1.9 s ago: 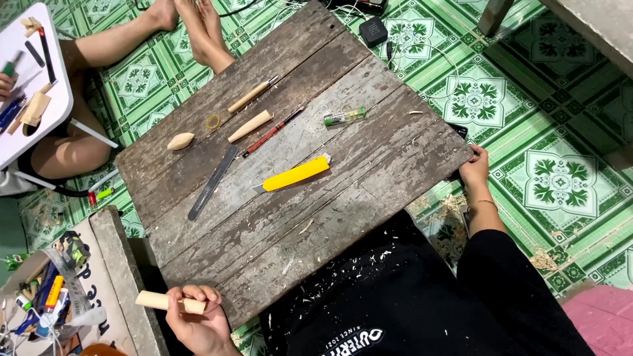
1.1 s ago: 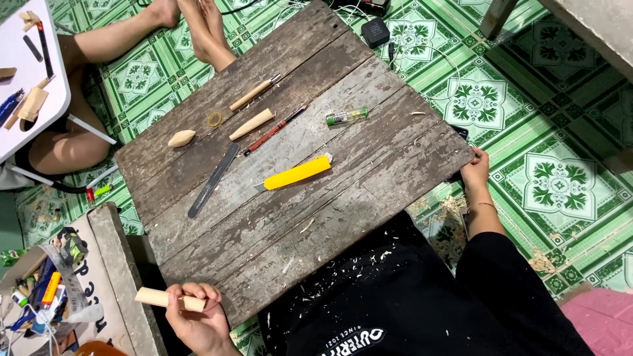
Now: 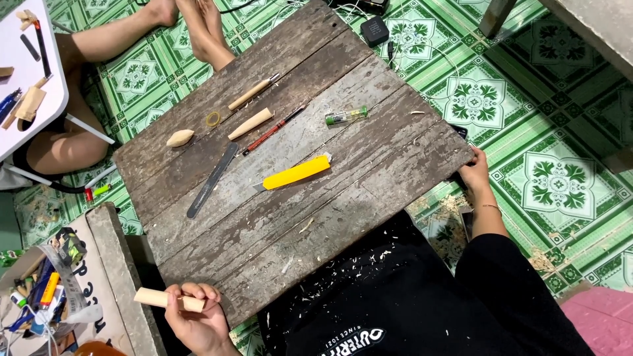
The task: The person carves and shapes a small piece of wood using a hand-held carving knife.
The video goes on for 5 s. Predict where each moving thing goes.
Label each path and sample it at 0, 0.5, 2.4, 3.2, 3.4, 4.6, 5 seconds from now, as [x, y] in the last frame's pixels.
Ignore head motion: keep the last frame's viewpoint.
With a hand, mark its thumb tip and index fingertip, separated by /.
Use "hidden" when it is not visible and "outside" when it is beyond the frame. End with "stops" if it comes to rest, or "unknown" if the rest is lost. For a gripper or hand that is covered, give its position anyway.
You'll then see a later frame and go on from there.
tapered light wooden piece: [169, 301] [169, 299] [226, 186] [202, 179] [197, 179] [207, 177] [206, 176]
yellow-handled carving knife: [294, 173] [294, 173] [294, 173] [294, 173] [294, 173] [252, 180] [252, 174]
left hand: [169, 296]/[178, 290] [168, 296]/[178, 290] [233, 191]/[238, 192] [207, 180]/[217, 179] [198, 179]/[207, 173] [186, 183]/[201, 162] [224, 189]/[199, 164]

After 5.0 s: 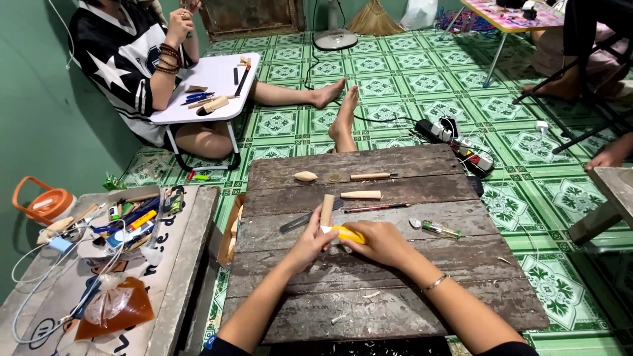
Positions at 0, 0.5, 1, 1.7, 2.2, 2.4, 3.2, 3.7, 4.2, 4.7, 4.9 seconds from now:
left hand: [336, 231]/[324, 204] [335, 236]/[318, 205] [332, 235]/[319, 206] [336, 234]/[327, 202] [334, 230]/[322, 203] [335, 231]/[324, 203] [336, 233]/[324, 204] [336, 233]/[325, 204] [341, 236]/[323, 207] [343, 237]/[331, 220] [343, 236]/[332, 221]

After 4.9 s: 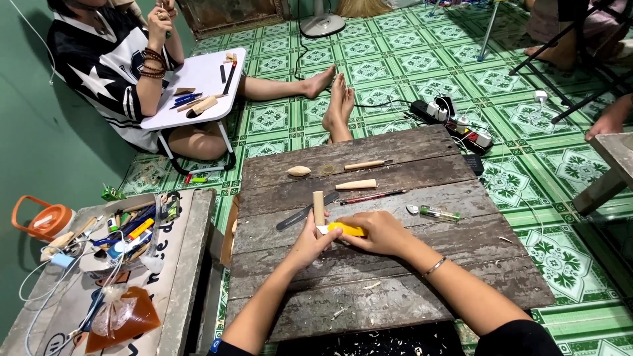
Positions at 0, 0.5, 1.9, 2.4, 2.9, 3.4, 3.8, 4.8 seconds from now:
left hand: [340, 230]/[328, 216] [339, 227]/[329, 220] [338, 223]/[325, 223] [334, 216]/[326, 223] [339, 224]/[329, 221] [337, 223]/[326, 226] [336, 225]/[325, 223] [334, 217]/[324, 226]

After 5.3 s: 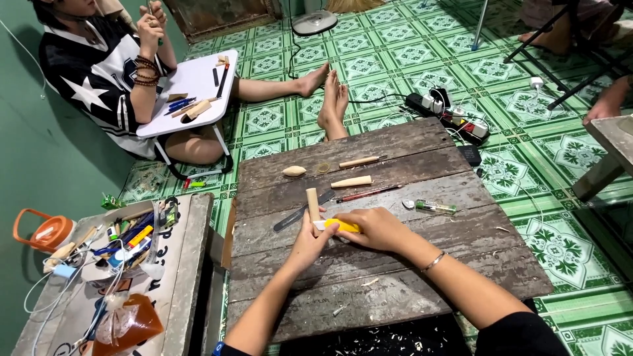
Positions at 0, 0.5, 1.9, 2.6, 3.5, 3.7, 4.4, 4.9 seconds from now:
left hand: [339, 225]/[325, 213] [338, 227]/[326, 217] [337, 225]/[326, 225] [335, 223]/[329, 227] [335, 224]/[326, 220] [333, 221]/[325, 221] [333, 213]/[325, 221] [334, 222]/[329, 215]

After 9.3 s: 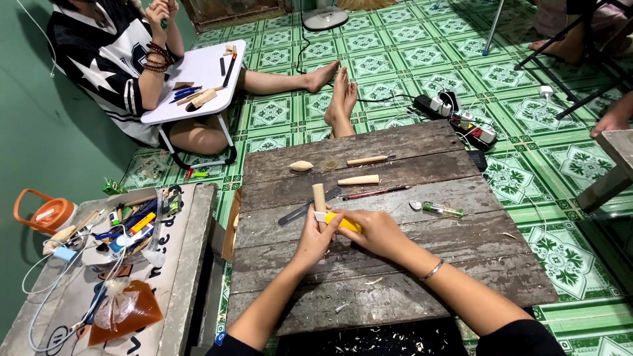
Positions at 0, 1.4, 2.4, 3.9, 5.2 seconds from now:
left hand: [342, 214]/[331, 208] [342, 222]/[314, 182] [344, 225]/[318, 182] stops

